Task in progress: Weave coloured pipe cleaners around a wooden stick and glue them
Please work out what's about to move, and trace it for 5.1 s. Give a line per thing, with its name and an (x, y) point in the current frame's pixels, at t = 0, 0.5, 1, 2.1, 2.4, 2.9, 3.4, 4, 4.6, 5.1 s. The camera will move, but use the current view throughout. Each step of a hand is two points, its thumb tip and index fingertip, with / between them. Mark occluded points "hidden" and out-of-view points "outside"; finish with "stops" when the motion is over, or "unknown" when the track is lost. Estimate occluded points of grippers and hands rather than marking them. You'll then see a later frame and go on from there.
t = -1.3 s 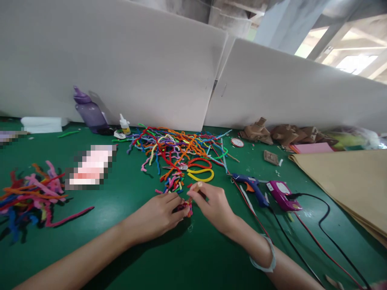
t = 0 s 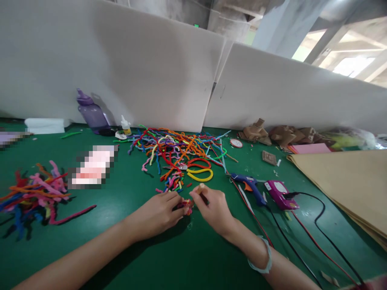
wooden stick: (198, 194) (201, 195) (207, 191) (202, 195) (201, 196) (199, 196) (200, 195) (203, 194) (205, 195) (222, 179)
right hand: (193, 191)/(194, 199) (194, 195)/(196, 203) (204, 186)/(204, 194) (198, 192)/(198, 199) (197, 195)/(196, 201) (194, 196)/(195, 202) (195, 195)/(196, 200) (202, 192)/(199, 196) (210, 192)/(202, 192) (226, 174)/(221, 176)

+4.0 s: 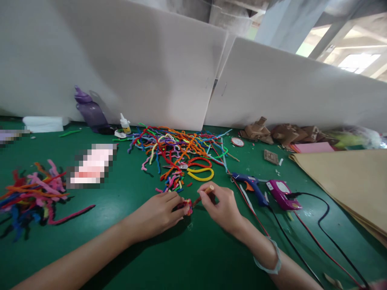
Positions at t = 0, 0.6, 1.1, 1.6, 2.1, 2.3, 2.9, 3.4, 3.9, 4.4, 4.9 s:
wooden stick: (203, 195) (206, 196) (223, 180) (202, 195) (201, 201) (201, 201) (205, 206) (244, 155) (207, 194) (202, 198) (203, 199)
right hand: (202, 192)/(200, 196) (211, 193)/(203, 192) (228, 174)/(222, 177) (200, 194)/(200, 200) (198, 201)/(199, 206) (201, 202)/(197, 206) (210, 205)/(204, 208) (257, 159)/(250, 155) (204, 187)/(206, 197) (201, 193)/(199, 199) (203, 193)/(200, 197)

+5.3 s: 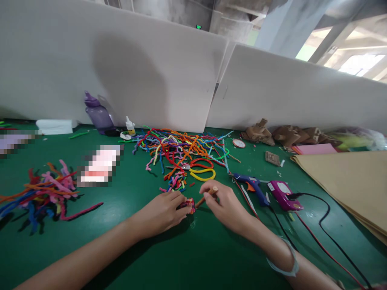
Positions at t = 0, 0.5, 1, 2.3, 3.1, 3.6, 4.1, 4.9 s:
wooden stick: (205, 197) (205, 197) (212, 182) (203, 195) (207, 192) (221, 177) (230, 177) (205, 192)
right hand: (206, 194)/(202, 196) (206, 194)/(201, 195) (213, 183)/(207, 183) (201, 193)/(200, 199) (207, 187)/(206, 194) (223, 179)/(218, 180) (234, 173)/(235, 175) (209, 187)/(201, 185)

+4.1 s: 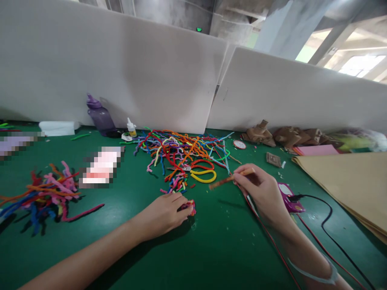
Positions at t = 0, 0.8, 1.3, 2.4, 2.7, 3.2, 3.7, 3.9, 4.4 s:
wooden stick: (231, 178) (206, 194) (203, 198) (212, 195) (219, 198) (240, 193) (217, 196) (206, 199) (206, 201)
right hand: (235, 174)/(236, 176) (210, 188)/(202, 186) (204, 194)/(199, 194) (220, 196)/(215, 199) (229, 200)/(220, 198) (255, 197)/(248, 182) (219, 190)/(220, 199) (207, 196)/(208, 203) (209, 200)/(205, 198)

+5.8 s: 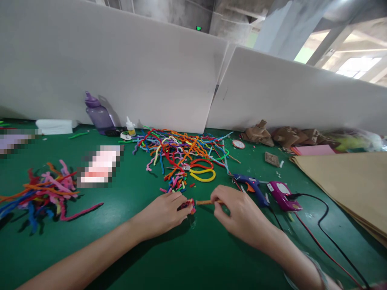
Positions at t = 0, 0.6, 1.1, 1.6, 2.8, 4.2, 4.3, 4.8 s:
wooden stick: (210, 202) (222, 199) (228, 169) (222, 175) (203, 175) (198, 190) (199, 190) (202, 178)
right hand: (219, 203)/(214, 206) (233, 200)/(228, 203) (242, 180)/(236, 179) (235, 184)/(226, 179) (202, 183)/(199, 184) (189, 175)/(197, 199) (189, 178)/(197, 200) (196, 162)/(200, 184)

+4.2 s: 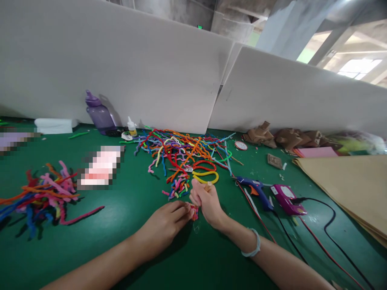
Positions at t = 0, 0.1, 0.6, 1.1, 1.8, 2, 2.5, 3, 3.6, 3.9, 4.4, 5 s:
wooden stick: (203, 193) (203, 194) (207, 182) (190, 187) (202, 189) (199, 192) (210, 185) (210, 183) (209, 195) (206, 195) (208, 198) (218, 195)
right hand: (193, 179)/(201, 203) (194, 181)/(201, 204) (201, 165)/(205, 188) (178, 176)/(189, 196) (193, 174)/(200, 196) (188, 179)/(197, 200) (198, 175)/(206, 198) (195, 173)/(204, 196) (197, 184)/(208, 208) (194, 184)/(205, 206) (193, 188)/(205, 212) (205, 184)/(216, 209)

